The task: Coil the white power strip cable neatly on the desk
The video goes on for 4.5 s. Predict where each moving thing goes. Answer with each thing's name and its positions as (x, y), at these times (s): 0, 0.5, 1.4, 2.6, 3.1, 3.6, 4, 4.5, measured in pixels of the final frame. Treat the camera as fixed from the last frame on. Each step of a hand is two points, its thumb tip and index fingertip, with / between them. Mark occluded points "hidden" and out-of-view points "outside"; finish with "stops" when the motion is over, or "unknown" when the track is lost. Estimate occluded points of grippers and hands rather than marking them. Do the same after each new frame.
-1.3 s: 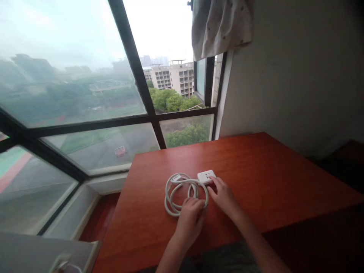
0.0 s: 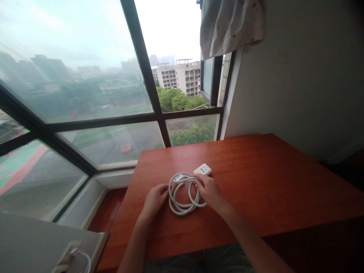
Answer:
white power strip with cable: (188, 188) (191, 188) (191, 187) (199, 179) (198, 183) (201, 184) (193, 185) (188, 183)
left hand: (173, 189)/(175, 190) (186, 181)/(188, 182) (159, 181)/(157, 183) unknown
right hand: (196, 182)/(192, 178) (197, 181)/(190, 170) (198, 164)/(200, 164) (214, 179)/(213, 175) (198, 167)/(195, 166) (222, 167)/(219, 167) (221, 171)/(219, 171) (215, 175)/(212, 173)

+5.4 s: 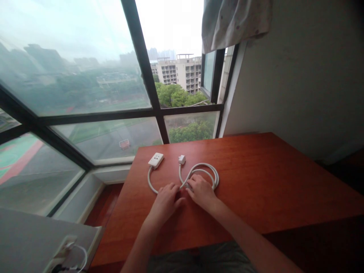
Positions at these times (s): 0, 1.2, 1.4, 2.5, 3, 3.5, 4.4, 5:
white power strip with cable: (187, 177) (194, 175) (193, 175) (195, 174) (195, 174) (188, 172) (189, 173) (186, 175)
left hand: (180, 194)/(179, 193) (183, 196)/(188, 197) (185, 198)/(186, 199) (208, 194)/(210, 195) (205, 185)/(208, 186) (187, 200)/(191, 202) (191, 204)/(195, 201) (175, 214)/(181, 206)
right hand: (188, 189)/(188, 186) (209, 194)/(202, 192) (225, 184)/(223, 180) (214, 193)/(211, 185) (220, 190)/(214, 188) (243, 180)/(238, 180) (205, 186)/(206, 177) (216, 171)/(214, 166)

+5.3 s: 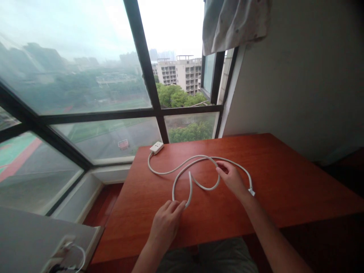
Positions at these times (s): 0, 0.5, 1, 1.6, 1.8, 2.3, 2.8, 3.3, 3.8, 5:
left hand: (179, 212)/(188, 203) (183, 209)/(192, 199) (194, 213)/(202, 204) (199, 213)/(209, 202) (200, 214)/(208, 204) (201, 215)/(210, 205) (202, 198)/(202, 205) (207, 188)/(208, 193) (200, 194)/(200, 183) (176, 191)/(175, 178)
right hand: (218, 168)/(215, 164) (218, 179)/(216, 169) (217, 182)/(213, 179) (216, 188)/(213, 184) (232, 179)/(231, 173) (231, 175)/(230, 172) (219, 169)/(220, 167) (211, 185)/(211, 188) (211, 177)/(211, 175) (212, 188)/(207, 187)

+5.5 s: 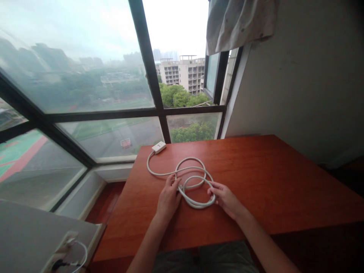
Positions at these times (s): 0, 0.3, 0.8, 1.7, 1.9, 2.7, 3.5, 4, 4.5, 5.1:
white power strip with cable: (188, 178) (187, 180) (186, 184) (187, 184) (188, 183) (187, 179) (192, 175) (189, 169) stops
left hand: (179, 192)/(183, 179) (177, 194)/(184, 185) (171, 196)/(175, 181) (173, 189)/(177, 185) (170, 180)/(172, 177) (203, 240)/(212, 225) (194, 193)/(195, 188) (184, 176)/(182, 175) (179, 186)/(180, 184) (186, 205)/(189, 195)
right hand: (210, 190)/(206, 186) (207, 191)/(202, 184) (204, 202)/(200, 191) (216, 204)/(210, 191) (215, 202)/(211, 191) (213, 176)/(208, 173) (235, 167)/(240, 169) (215, 165)/(213, 165) (206, 175)/(206, 180) (214, 173)/(214, 178)

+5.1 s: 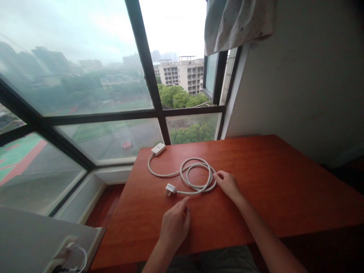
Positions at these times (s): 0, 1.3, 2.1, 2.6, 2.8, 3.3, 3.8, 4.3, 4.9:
white power strip with cable: (187, 173) (189, 178) (191, 178) (190, 180) (189, 181) (192, 182) (186, 184) (188, 181) (189, 179)
left hand: (187, 209)/(190, 198) (185, 177)/(185, 178) (192, 176)/(191, 178) (192, 178)/(192, 178) (192, 178)/(191, 179) (188, 176)/(193, 173) (179, 179)/(180, 183) (194, 168)/(192, 173) (192, 166)/(195, 171)
right hand: (215, 175)/(214, 180) (209, 180)/(209, 171) (216, 182)/(216, 174) (211, 178)/(209, 173) (206, 179)/(203, 177) (210, 175)/(203, 170) (210, 175)/(206, 172) (211, 187)/(206, 179) (209, 175)/(208, 175)

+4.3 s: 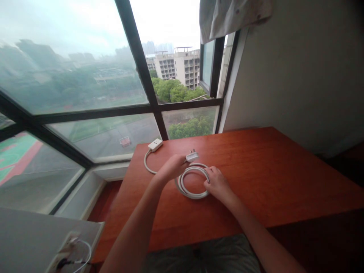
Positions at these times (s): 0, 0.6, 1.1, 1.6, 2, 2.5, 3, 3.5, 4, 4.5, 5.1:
white power strip with cable: (185, 176) (186, 173) (186, 170) (186, 169) (184, 169) (189, 173) (190, 171) (188, 171) (199, 173) (194, 163) (193, 161)
left hand: (190, 162)/(189, 168) (189, 161)/(192, 165) (184, 151)/(188, 153) (190, 156)/(191, 159) (178, 155)/(178, 158) (189, 163)/(191, 162) (197, 164)/(200, 166) (191, 164)/(188, 168) (201, 165)/(206, 162) (198, 157)/(200, 158) (198, 154)/(198, 154)
right hand: (209, 180)/(203, 172) (206, 169)/(205, 168) (215, 167)/(212, 160) (209, 153)/(203, 149) (206, 169)/(203, 164) (202, 163)/(198, 162) (209, 158)/(205, 160) (215, 171)/(215, 170) (209, 160)/(208, 161) (210, 154)/(206, 151) (217, 156)/(210, 157)

